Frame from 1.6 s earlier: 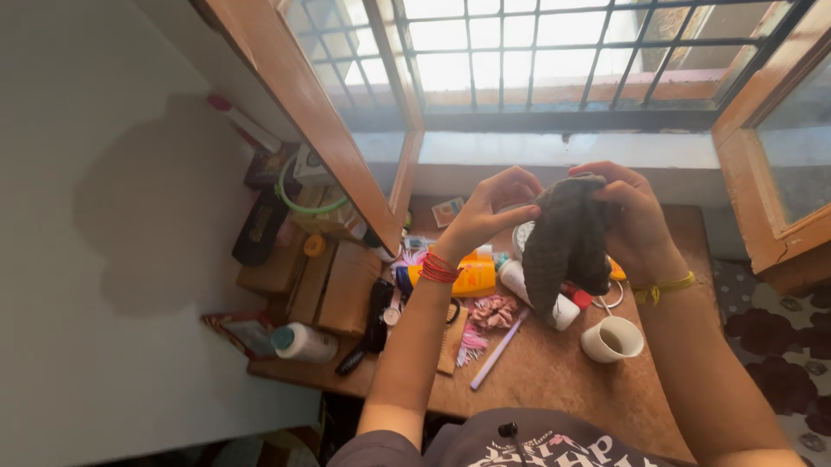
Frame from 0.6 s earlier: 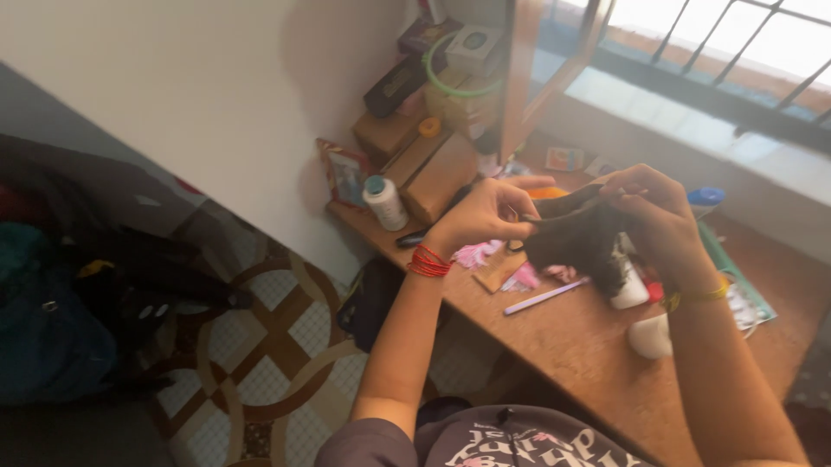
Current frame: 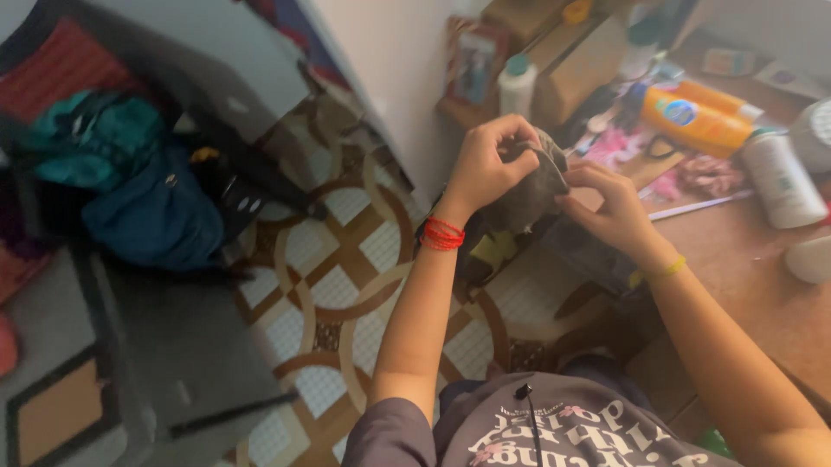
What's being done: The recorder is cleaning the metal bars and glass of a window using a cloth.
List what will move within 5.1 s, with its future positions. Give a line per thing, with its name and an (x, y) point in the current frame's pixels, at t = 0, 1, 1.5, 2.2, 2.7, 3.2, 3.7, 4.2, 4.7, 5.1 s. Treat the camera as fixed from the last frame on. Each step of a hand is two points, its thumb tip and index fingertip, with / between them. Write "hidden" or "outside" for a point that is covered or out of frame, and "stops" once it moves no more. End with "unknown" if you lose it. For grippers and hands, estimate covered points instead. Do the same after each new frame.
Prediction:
dark olive-grey textured cloth: (530, 184) (436, 211) (461, 198) (485, 206) (503, 218) (513, 229) (522, 237) (512, 228) (507, 240) (521, 238)
left hand: (533, 152)/(531, 146) (384, 185)/(389, 179) (451, 154)/(451, 132) (389, 161)/(403, 150) (408, 203)/(460, 198) (478, 234)/(482, 231) (486, 241)/(496, 237) (470, 224)/(475, 210) (468, 235)/(475, 205) (487, 227)/(477, 220)
right hand: (562, 199)/(562, 178) (488, 193)/(492, 180) (488, 187)/(474, 186) (490, 162)/(475, 149) (524, 176)/(514, 170) (557, 213)/(535, 198) (535, 228)/(522, 202) (549, 220)/(540, 202) (554, 245)/(560, 241) (581, 233)/(586, 228)

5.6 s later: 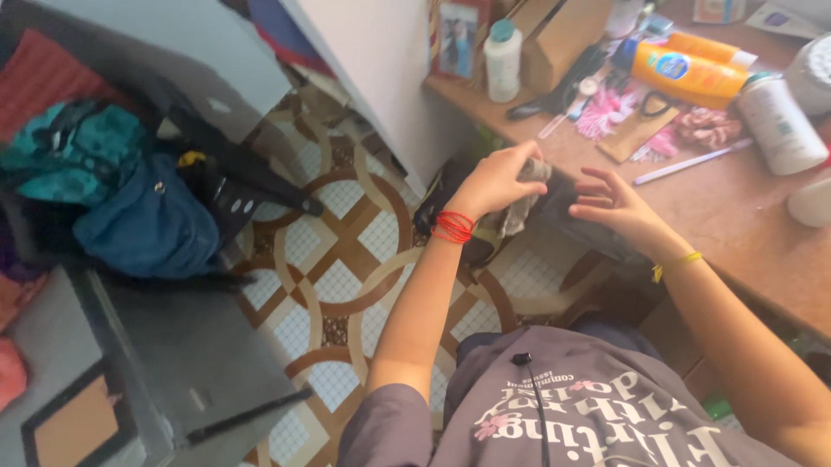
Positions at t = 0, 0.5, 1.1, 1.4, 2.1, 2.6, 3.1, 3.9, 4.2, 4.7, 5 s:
dark olive-grey textured cloth: (527, 189) (629, 164) outside (829, 68) (829, 85) outside outside (705, 99) (711, 96) (721, 84) (725, 79)
left hand: (543, 185)/(531, 159) (651, 123)/(664, 73) (653, 28)/outside (733, 7)/outside outside (707, 103)/(716, 109) (722, 99)/(744, 45) (755, 55)/(764, 53) (807, 14)/outside outside outside
right hand: (581, 205)/(583, 173) (633, 167)/(616, 148) outside outside outside outside outside (752, 75)/(749, 55) (741, 76)/(747, 52) (763, 88)/(748, 62) (757, 62)/(764, 42)

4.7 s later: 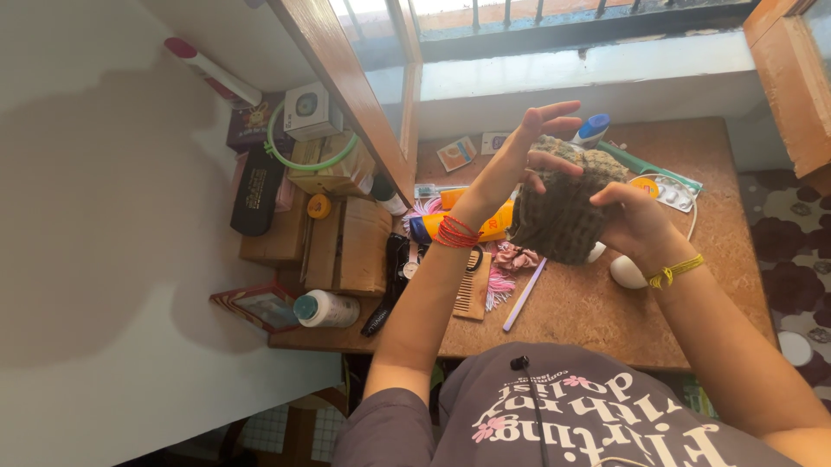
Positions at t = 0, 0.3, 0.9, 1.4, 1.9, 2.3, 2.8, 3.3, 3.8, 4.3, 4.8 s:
dark olive-grey textured cloth: (564, 204) (563, 205) (582, 191) (599, 178) (590, 186) (588, 194) (587, 199) (579, 195) (583, 194) (580, 196) (542, 144)
left hand: (526, 114)/(575, 103) (528, 121)/(574, 108) (488, 115)/(533, 106) (545, 172)/(526, 159) (558, 173)/(544, 145) (555, 171)/(553, 165) (568, 178)/(555, 176) (541, 173)/(548, 164) (535, 187)/(571, 172) (565, 187)/(578, 174) (560, 155)/(573, 119)
right hand: (595, 196)/(568, 177) (577, 189)/(568, 164) (592, 177)/(589, 154) (607, 174)/(611, 148) (593, 193)/(596, 159) (588, 198)/(589, 163) (591, 186)/(591, 163) (593, 188)/(586, 168) (600, 185)/(585, 166) (598, 191)/(589, 167) (551, 214)/(588, 165)

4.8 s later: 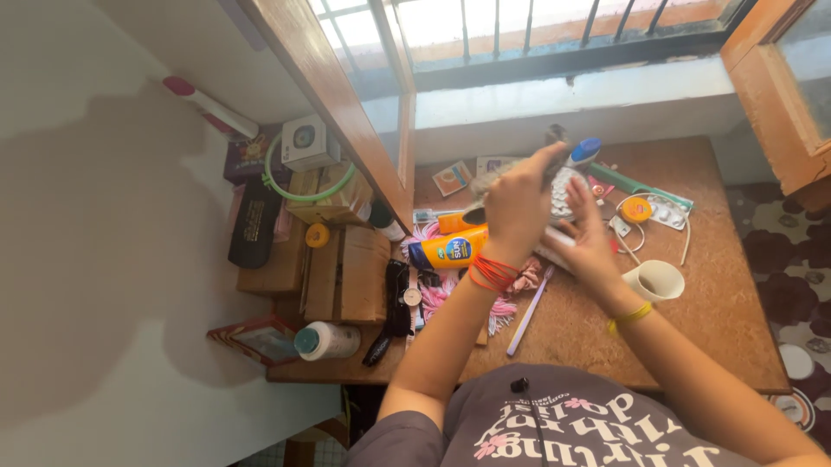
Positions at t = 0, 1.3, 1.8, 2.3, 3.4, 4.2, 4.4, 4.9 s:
dark olive-grey textured cloth: (530, 166) (545, 142) (565, 132) (573, 180) (588, 159) (551, 178) (540, 177) (551, 189)
left hand: (548, 176)/(558, 142) (520, 92)/(515, 72) (524, 80)/(550, 70) (515, 95)/(567, 85) (576, 160)/(580, 136) (506, 111)/(516, 106) (526, 113)/(539, 111) (546, 112)/(562, 105)
right hand: (543, 232)/(575, 185) (548, 153)/(544, 139) (573, 120)/(566, 108) (579, 158)/(581, 136) (591, 178)/(583, 151) (596, 173)/(586, 161) (582, 209)/(576, 192) (562, 150)/(551, 139)

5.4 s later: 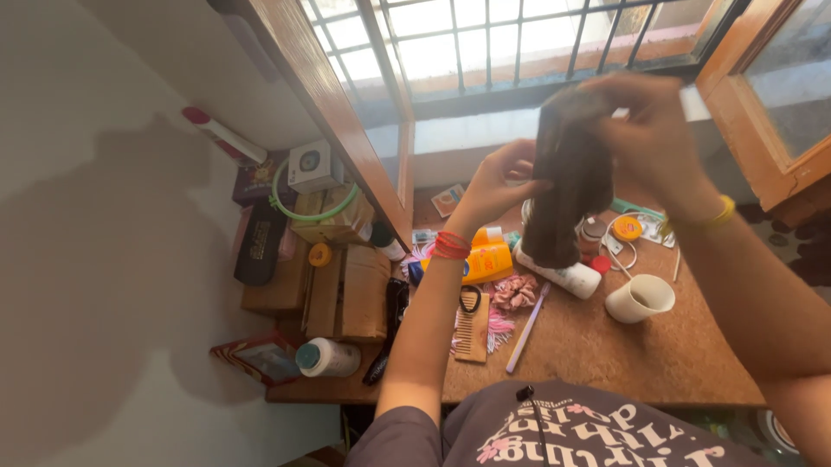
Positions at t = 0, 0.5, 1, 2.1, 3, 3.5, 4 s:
dark olive-grey textured cloth: (569, 175) (601, 161) (530, 103) outside outside outside outside
left hand: (543, 181)/(539, 148) (476, 187)/(482, 180) (414, 77)/(405, 79) outside outside outside outside
right hand: (578, 119)/(567, 112) (662, 84)/(659, 73) (649, 58)/(635, 48) outside outside outside outside

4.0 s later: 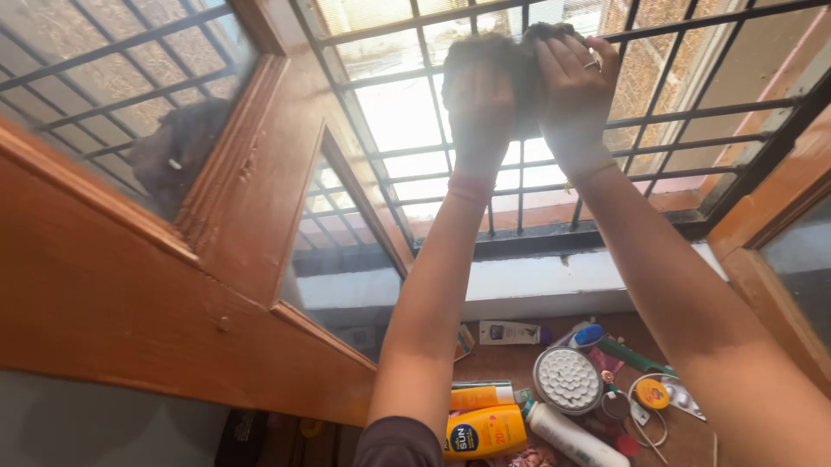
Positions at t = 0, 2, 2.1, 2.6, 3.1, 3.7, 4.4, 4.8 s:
dark olive-grey textured cloth: (517, 75) (420, 131) (422, 134) (408, 116) (428, 99) (553, 86) (560, 99) (559, 106)
left hand: (492, 88)/(494, 78) (401, 85)/(399, 80) (405, 90)/(399, 88) (364, 84)/(349, 74) (411, 100)/(397, 63) (537, 92)/(538, 72) (525, 66)/(517, 29) (512, 70)/(513, 59)
right hand: (552, 62)/(543, 44) (402, 114)/(423, 81) (418, 99)/(429, 78) (430, 94)/(421, 64) (445, 82)/(431, 78) (572, 98)/(589, 38) (537, 25)/(543, 52) (543, 47)/(544, 70)

